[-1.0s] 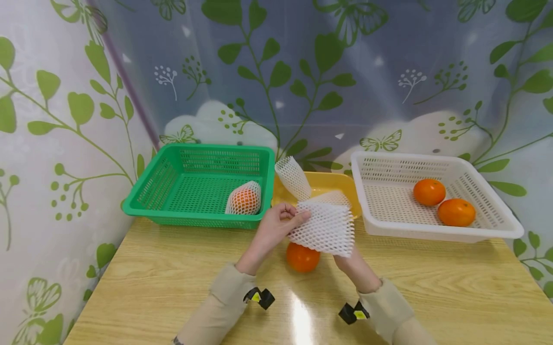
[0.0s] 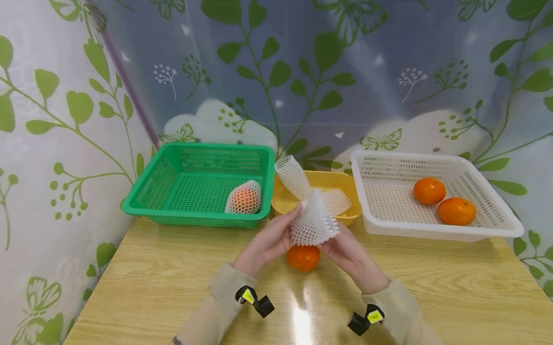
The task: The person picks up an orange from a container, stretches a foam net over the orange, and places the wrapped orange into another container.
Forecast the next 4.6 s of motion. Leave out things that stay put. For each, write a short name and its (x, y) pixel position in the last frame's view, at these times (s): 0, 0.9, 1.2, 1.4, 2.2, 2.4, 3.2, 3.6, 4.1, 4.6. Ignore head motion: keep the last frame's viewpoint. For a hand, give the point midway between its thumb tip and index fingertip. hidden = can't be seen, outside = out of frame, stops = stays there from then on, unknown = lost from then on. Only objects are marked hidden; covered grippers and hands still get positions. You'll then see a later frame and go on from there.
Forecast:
orange: (303, 256) (303, 256) (303, 256) (303, 256) (299, 250) (299, 247) (298, 245) (298, 241) (298, 237) (298, 229)
white foam net: (313, 220) (304, 237) (303, 247) (303, 250) (299, 251) (299, 248) (300, 247) (299, 244) (300, 241) (299, 233)
left hand: (306, 206) (290, 221) (289, 229) stops

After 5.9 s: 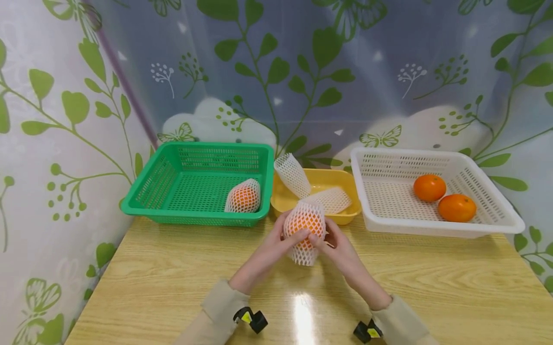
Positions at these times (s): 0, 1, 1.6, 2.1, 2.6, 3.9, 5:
orange: (304, 225) (226, 173) (211, 188) (215, 194) (214, 196) hidden (211, 197)
white foam net: (304, 231) (226, 173) (210, 188) (214, 194) (212, 195) (207, 198) (207, 198)
orange: (457, 208) (457, 208) (457, 208) (457, 208) (454, 209) (442, 193) (338, 200)
left hand: (302, 216) (229, 167) (214, 183) (218, 184) (211, 172) (242, 168) (318, 204)
right hand: (309, 222) (359, 194) (407, 183) (443, 180) (449, 193) (432, 183) (341, 193)

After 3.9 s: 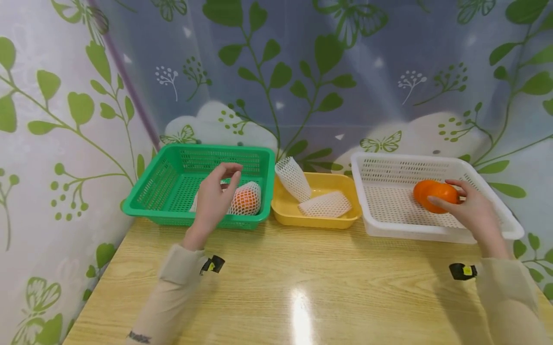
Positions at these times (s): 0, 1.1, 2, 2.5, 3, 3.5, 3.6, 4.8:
orange: (442, 197) (339, 202) (316, 222) (309, 243) (305, 253) stops
white foam net: (325, 205) (325, 205) (325, 205) (325, 205) (325, 205) (325, 205) (325, 205) (314, 206)
left hand: (243, 171) (318, 207) (315, 215) (310, 237) (307, 247) stops
right hand: (432, 188) (342, 196) (322, 218) (311, 238) (306, 247) (308, 241) (309, 234) (318, 202)

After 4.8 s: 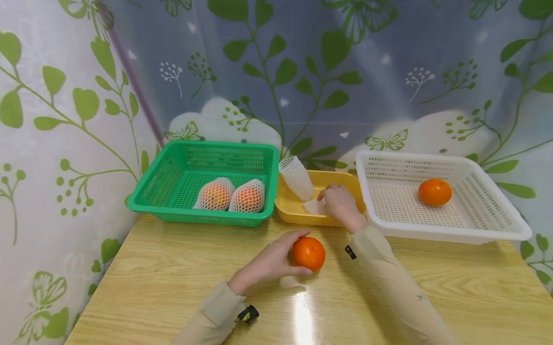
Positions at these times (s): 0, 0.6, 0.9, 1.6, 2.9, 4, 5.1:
white foam net: (318, 205) (321, 204) (318, 192) (321, 182) (328, 224) (317, 228) (311, 250)
left hand: (309, 246) (309, 246) (309, 239) (295, 201) (312, 207) (303, 211) (295, 230)
right hand: (322, 200) (323, 199) (323, 183) (326, 182) unknown

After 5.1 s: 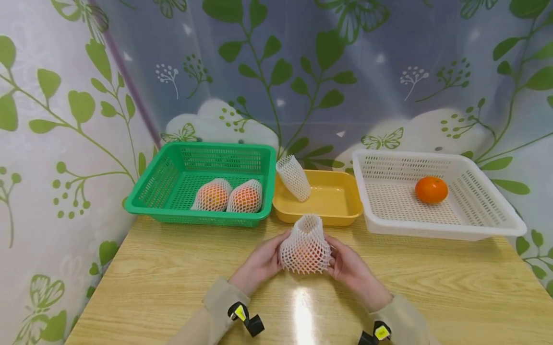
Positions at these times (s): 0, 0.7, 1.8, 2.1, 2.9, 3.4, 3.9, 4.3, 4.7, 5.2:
orange: (305, 254) (303, 251) (299, 246) (299, 240) (301, 233) (308, 230) (309, 228) (306, 228) (305, 227) (302, 224)
white foam net: (306, 247) (304, 251) (299, 247) (300, 243) (301, 235) (308, 232) (309, 231) (306, 231) (305, 228) (302, 225)
left hand: (293, 229) (291, 231) (291, 226) (294, 228) (292, 223) (290, 208) (298, 211) (299, 214) stops
right hand: (321, 232) (317, 236) (308, 226) stops

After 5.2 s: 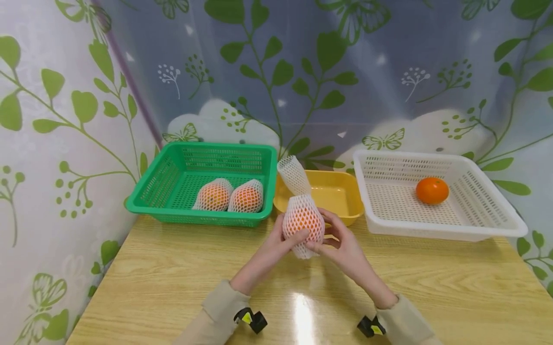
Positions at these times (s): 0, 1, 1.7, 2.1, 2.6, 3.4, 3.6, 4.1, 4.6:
orange: (303, 224) (204, 168) (178, 187) (184, 191) (183, 194) stops
white foam net: (303, 225) (205, 168) (180, 186) (186, 190) (185, 193) stops
orange: (432, 191) (432, 191) (432, 190) (429, 190) (429, 192) (421, 193) (413, 184) (372, 178) (330, 191)
left hand: (301, 216) (207, 165) (183, 185) (187, 190) (190, 185) (177, 166) (193, 162) (265, 173) (317, 193)
right hand: (310, 224) (387, 186) (425, 180) (424, 184) (425, 188) (416, 187) (408, 178) (371, 171) (335, 185)

